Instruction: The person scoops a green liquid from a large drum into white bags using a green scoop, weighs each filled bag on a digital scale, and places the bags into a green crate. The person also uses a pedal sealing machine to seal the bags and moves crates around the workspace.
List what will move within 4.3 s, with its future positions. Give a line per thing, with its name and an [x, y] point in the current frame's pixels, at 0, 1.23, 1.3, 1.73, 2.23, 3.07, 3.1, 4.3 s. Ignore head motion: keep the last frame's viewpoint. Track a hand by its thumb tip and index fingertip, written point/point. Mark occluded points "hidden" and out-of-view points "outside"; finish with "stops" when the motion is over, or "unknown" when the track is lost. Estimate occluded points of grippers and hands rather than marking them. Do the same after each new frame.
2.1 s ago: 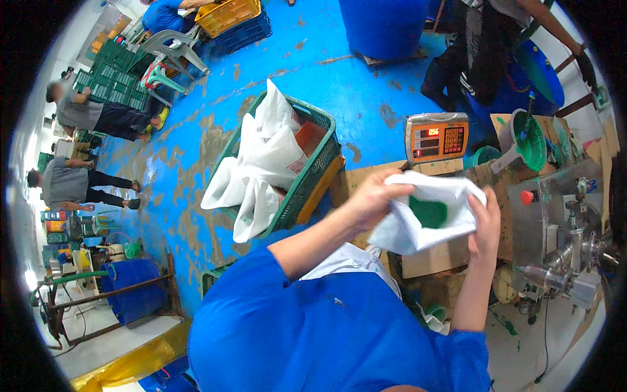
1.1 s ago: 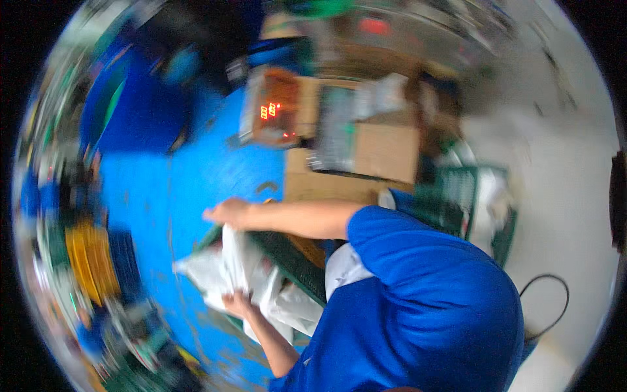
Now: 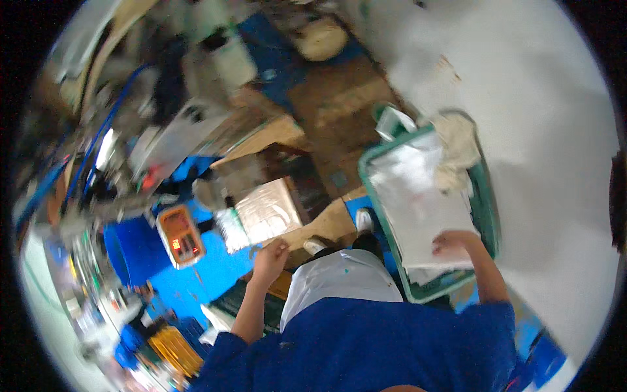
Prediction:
white plastic bag: hidden hidden hidden hidden hidden [225, 302] [225, 302] [254, 373]
white plastic bag: [426, 220] [251, 182] [256, 181] [244, 184] [239, 174] [228, 166] stops
green crate with white bags: [230, 309] [230, 309] [230, 309] [230, 309] [230, 309] [259, 325] [258, 324] [283, 374]
left hand: [288, 251]/[287, 245] [212, 175]/[207, 174] [224, 173]/[219, 166] [239, 181]/[243, 174] [270, 268]/[271, 268] [283, 320]/[288, 304] [283, 318]/[287, 304] [317, 391]/[319, 384]
right hand: [435, 255]/[434, 247] [252, 143]/[266, 146] [252, 143]/[266, 144] [244, 146]/[249, 148] [245, 134]/[247, 142] [235, 252]/[244, 249] [227, 257]/[235, 253] [252, 355]/[255, 353]

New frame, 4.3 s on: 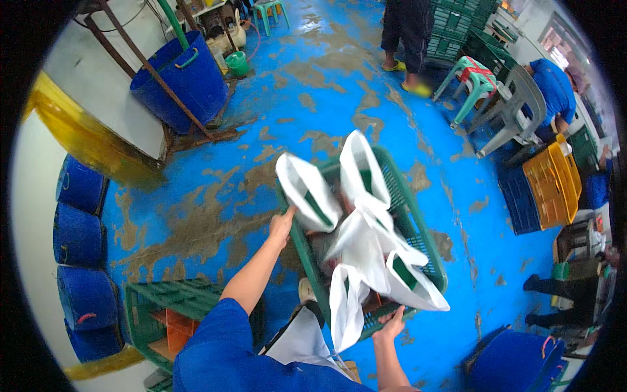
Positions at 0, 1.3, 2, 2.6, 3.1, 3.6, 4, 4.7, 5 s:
white plastic bag: [409, 282] [354, 21] outside hidden hidden hidden hidden hidden hidden
green crate with white bags: [362, 245] [344, 14] outside outside hidden hidden hidden hidden hidden
green crate with orange dividers: [181, 318] [181, 318] [181, 318] [181, 318] [181, 318] [181, 318] [181, 318] [187, 314] [202, 318]
left hand: [295, 213]/[294, 223] [323, 21]/[319, 24] outside [325, 6]/[324, 9] [349, 17]/[351, 19] [361, 56]/[364, 59] [285, 117]/[290, 125] [218, 293]/[223, 279] [223, 293]/[227, 287]
right hand: [403, 306]/[395, 315] [371, 30]/[375, 33] outside outside/[320, 3] [311, 13]/[310, 20] [272, 50]/[269, 53] [241, 74]/[242, 79] [140, 230]/[139, 235] [145, 293]/[140, 293]

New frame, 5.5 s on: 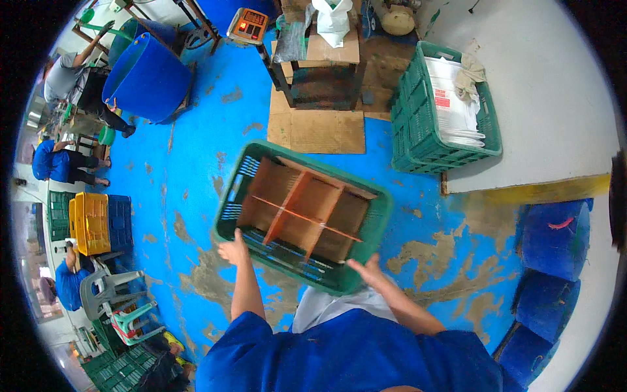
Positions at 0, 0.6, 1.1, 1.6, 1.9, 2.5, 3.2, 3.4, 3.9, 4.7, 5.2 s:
white plastic bag: [332, 20] [332, 20] [332, 20] [341, 8] [329, 6] [218, 66] [245, 210] [245, 175] hidden hidden hidden
white plastic bag: hidden hidden hidden hidden hidden hidden hidden hidden [448, 119] [358, 71] [339, 46]
green crate with orange dividers: [302, 216] [225, 191] [227, 171] [235, 177] stops
left hand: [240, 229]/[228, 241] [263, 168]/[248, 169] [282, 98]/[278, 105] [339, 21]/[338, 23] [319, 24]/[318, 28] [248, 95]/[226, 109] [262, 279]/[257, 281] [208, 272]/[205, 274] [307, 64]/[306, 65] [338, 21]/[346, 31] [318, 7]/[316, 13]
right hand: [352, 265]/[369, 254] [418, 148]/[418, 153] [364, 8]/[366, 13] [346, 3]/[351, 9] outside [219, 59]/[208, 64] [222, 190]/[214, 189] [228, 125]/[224, 120] [453, 95]/[451, 105] [348, 16]/[349, 27] [359, 6]/[363, 16]

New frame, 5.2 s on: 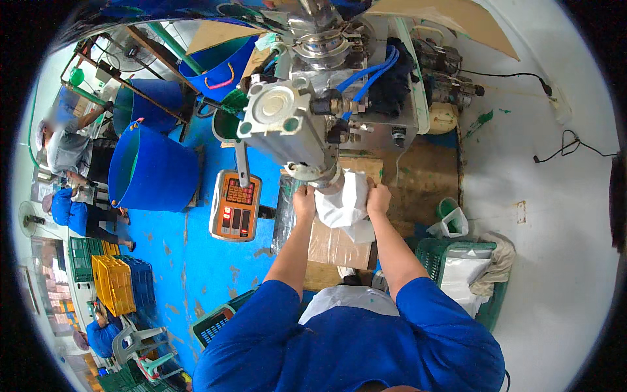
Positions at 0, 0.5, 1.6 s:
white plastic bag: [343, 203] [335, 203] [300, 187]
left hand: [311, 183]/[308, 187] [339, 217]/[348, 200] [259, 294]/[259, 291]
right hand: [370, 176]/[373, 188] [361, 188]/[368, 186] [463, 241]/[471, 240]

